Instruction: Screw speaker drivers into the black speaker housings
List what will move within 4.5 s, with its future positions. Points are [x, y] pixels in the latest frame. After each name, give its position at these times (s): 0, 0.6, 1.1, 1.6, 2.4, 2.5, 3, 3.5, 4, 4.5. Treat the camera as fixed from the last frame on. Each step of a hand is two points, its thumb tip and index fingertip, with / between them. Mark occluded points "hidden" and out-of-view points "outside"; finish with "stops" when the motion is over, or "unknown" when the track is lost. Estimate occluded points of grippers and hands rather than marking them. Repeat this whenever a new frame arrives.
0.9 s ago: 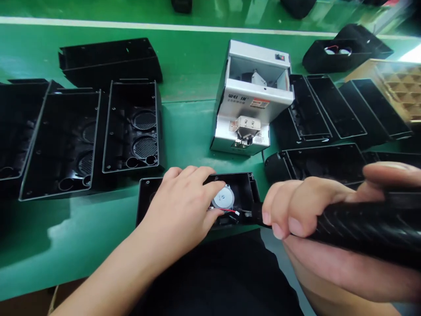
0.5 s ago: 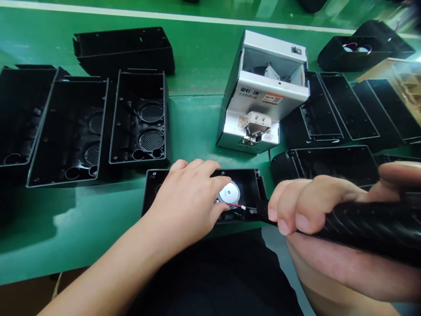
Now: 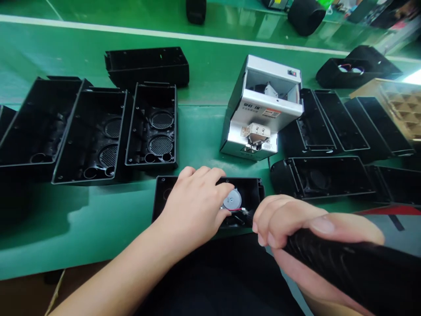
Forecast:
black electric screwdriver: [349, 268] hidden hidden hidden [313, 123] [299, 125] [289, 114] hidden hidden hidden
left hand: [228, 208]/[231, 192] [223, 208]/[230, 192] [204, 205]/[213, 194] [200, 200]/[209, 192] [194, 200]/[200, 194] [194, 199]/[200, 194] [193, 198]/[199, 193] [190, 198]/[198, 192] [191, 197]/[200, 189] [192, 196]/[200, 189]

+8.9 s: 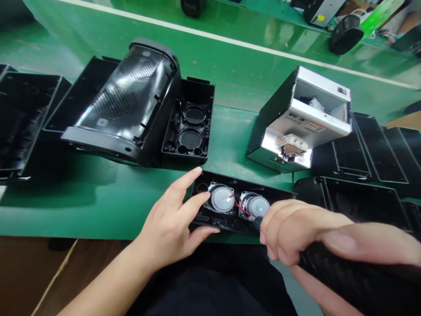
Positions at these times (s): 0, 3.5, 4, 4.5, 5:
black electric screwdriver: [362, 281] [392, 140] hidden hidden [376, 224]
left hand: [213, 222]/[209, 197] [212, 209]/[222, 191] [205, 199]/[219, 186] [209, 203]/[220, 188] [213, 208]/[222, 195]
right hand: [339, 249]/[331, 264] [368, 193]/[275, 136] unknown

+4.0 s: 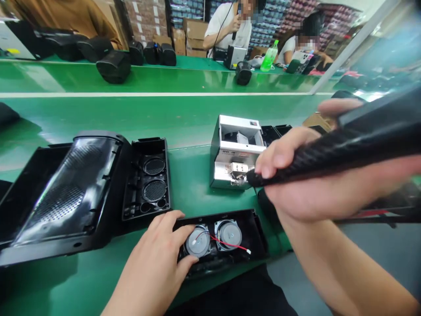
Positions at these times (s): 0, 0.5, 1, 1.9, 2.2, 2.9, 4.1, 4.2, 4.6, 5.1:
black electric screwdriver: [355, 142] [297, 211] [254, 262] outside [326, 248] [306, 165] [193, 219] [188, 216] [203, 202] [344, 113]
left hand: [183, 251]/[194, 232] [188, 254]/[195, 233] [193, 258]/[198, 240] [191, 260]/[196, 242] [189, 258]/[195, 236] [201, 273]/[175, 221] [207, 284]/[177, 222] [207, 283]/[177, 222] [204, 278]/[175, 223] [196, 267]/[174, 221]

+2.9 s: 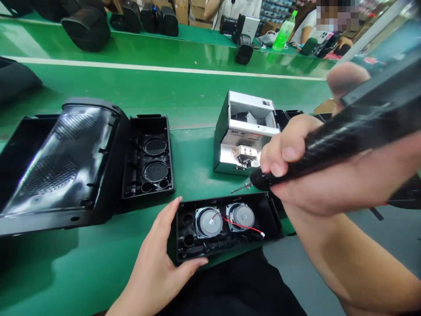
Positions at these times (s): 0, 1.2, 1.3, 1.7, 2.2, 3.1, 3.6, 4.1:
black electric screwdriver: [352, 130] [205, 190] [200, 186] [216, 174] outside [367, 71] [340, 78] [257, 296]
left hand: [202, 250]/[176, 201] [208, 261]/[178, 202] [208, 260]/[178, 201] [204, 255]/[176, 202] [196, 245]/[175, 200] [199, 247]/[176, 199] [200, 250]/[176, 201] [208, 264]/[178, 204]

